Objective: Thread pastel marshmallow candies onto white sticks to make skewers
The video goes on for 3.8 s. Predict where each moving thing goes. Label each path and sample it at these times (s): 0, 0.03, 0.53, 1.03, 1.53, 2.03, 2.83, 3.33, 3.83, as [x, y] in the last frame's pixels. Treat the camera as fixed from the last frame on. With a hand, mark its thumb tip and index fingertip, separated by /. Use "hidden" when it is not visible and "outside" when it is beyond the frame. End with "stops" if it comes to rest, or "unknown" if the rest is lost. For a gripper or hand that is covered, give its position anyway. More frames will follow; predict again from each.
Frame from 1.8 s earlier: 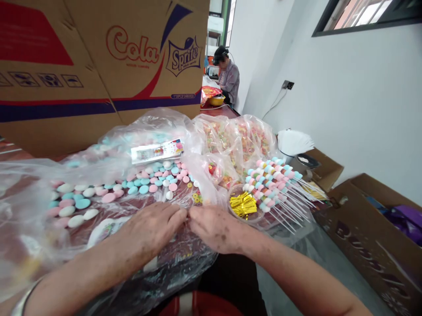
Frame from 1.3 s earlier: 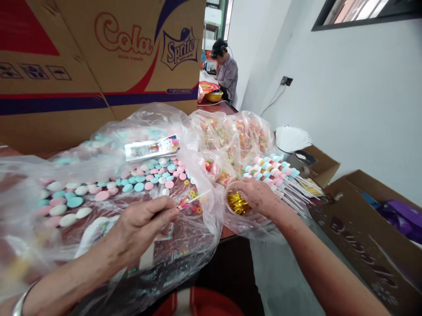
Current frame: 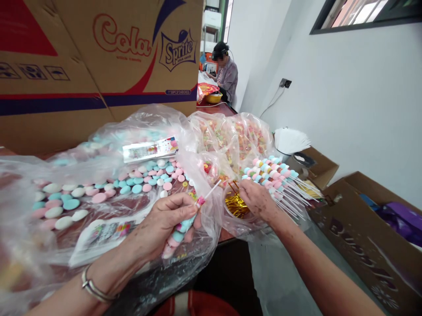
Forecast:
wrapped marshmallow skewer: [181, 228] [181, 228] [196, 228] [189, 223] [178, 234] [171, 244] [148, 188] hidden hidden
gold twist tie: [233, 186] [233, 186] [209, 196] [197, 195] [195, 201] [181, 203] [151, 207] hidden hidden
left hand: [199, 206]/[195, 220] [199, 206]/[195, 220] [216, 205]/[211, 216] [206, 198]/[200, 204] [206, 211]/[204, 212] [196, 233]/[200, 235] [127, 188]/[142, 217] unknown
right hand: [242, 189]/[240, 194] [242, 189]/[240, 194] [219, 204]/[218, 209] [208, 204]/[206, 213] [202, 218]/[200, 216] [202, 223]/[199, 225] [160, 206]/[156, 213] [139, 260]/[133, 276] [157, 253]/[155, 267]

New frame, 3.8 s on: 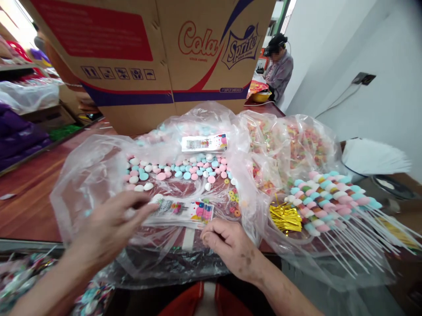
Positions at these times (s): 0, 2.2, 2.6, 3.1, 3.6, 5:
pastel marshmallow skewer: hidden hidden [297, 187] [267, 193] [265, 199] [256, 211]
printed clear candy sleeve: [181, 210] [233, 199] [221, 197] [217, 199] [220, 203] [215, 209]
left hand: [151, 219]/[149, 209] [222, 199]/[225, 203] [215, 197]/[213, 206] [211, 200]/[208, 211] [215, 201]/[208, 210] [217, 206]/[209, 218]
right hand: [207, 236]/[205, 248] [361, 205]/[360, 210] [347, 210]/[338, 200] [312, 206]/[301, 199] [310, 208]/[298, 202] [301, 221]/[286, 217]

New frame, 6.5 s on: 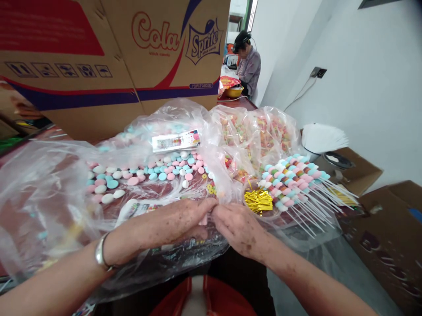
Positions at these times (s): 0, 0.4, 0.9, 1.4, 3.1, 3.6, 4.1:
pastel marshmallow skewer: [204, 219] [189, 193] [179, 194] [181, 194] [176, 186] [158, 234] hidden
printed clear candy sleeve: hidden [178, 189] [171, 188] [175, 189] [176, 186] [158, 234] hidden
right hand: [216, 218]/[215, 226] [218, 207]/[212, 213] [211, 211]/[202, 213] [201, 209]/[198, 221] [196, 200]/[197, 204] [190, 220]/[193, 223] [216, 203]/[220, 217]

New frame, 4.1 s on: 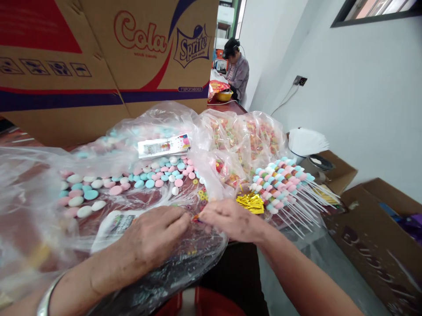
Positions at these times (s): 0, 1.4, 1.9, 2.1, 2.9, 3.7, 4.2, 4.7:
pastel marshmallow skewer: hidden [183, 234] [168, 248] [166, 252] [165, 186] hidden hidden hidden
printed clear candy sleeve: hidden [185, 227] [171, 247] [169, 252] [165, 186] hidden hidden hidden
printed clear candy sleeve: hidden hidden hidden hidden hidden [139, 235] [139, 235] [159, 230]
right hand: [209, 212]/[213, 227] [204, 209]/[200, 215] [197, 234]/[194, 232] [196, 239]/[196, 238] [177, 200]/[175, 210] [177, 238]/[180, 247] [195, 232]/[197, 243] [196, 237]/[198, 248]

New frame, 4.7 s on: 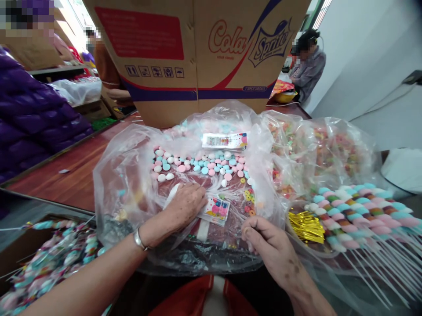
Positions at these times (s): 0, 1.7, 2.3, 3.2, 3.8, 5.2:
pastel marshmallow skewer: hidden hidden hidden [271, 216] [251, 217] [244, 225]
printed clear candy sleeve: [208, 208] [253, 207] [246, 205] [230, 209] [225, 218] [223, 219]
left hand: [206, 199]/[201, 202] [244, 204]/[242, 212] [237, 200]/[237, 207] [233, 203]/[224, 212] [244, 240]/[239, 232] [238, 244]/[234, 225]
right hand: [245, 229]/[244, 240] [314, 208]/[299, 204] [401, 236]/[384, 228] [329, 233]/[318, 228] [298, 219]/[290, 225] [283, 230]/[292, 249]

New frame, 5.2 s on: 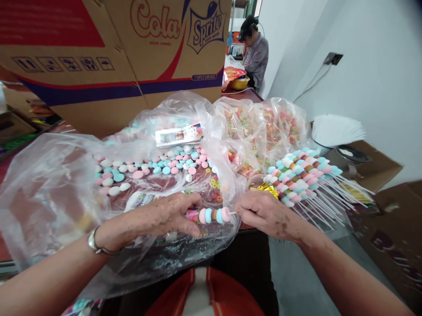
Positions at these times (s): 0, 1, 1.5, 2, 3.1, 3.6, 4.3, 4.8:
pastel marshmallow skewer: [206, 216] [172, 178] [195, 213] [203, 217] [186, 195] [185, 195] [182, 197] [186, 194]
printed clear candy sleeve: [183, 217] [161, 175] [186, 214] hidden [179, 192] [179, 190] [175, 190] [174, 177]
left hand: [201, 236]/[198, 219] [209, 218]/[226, 196] [191, 226]/[191, 215] unknown
right hand: [239, 209]/[247, 223] [219, 207]/[214, 214] [223, 212]/[219, 220] [218, 214]/[217, 223] [211, 207]/[206, 214] [204, 206]/[200, 217] [201, 213]/[198, 224] [198, 205]/[196, 216]

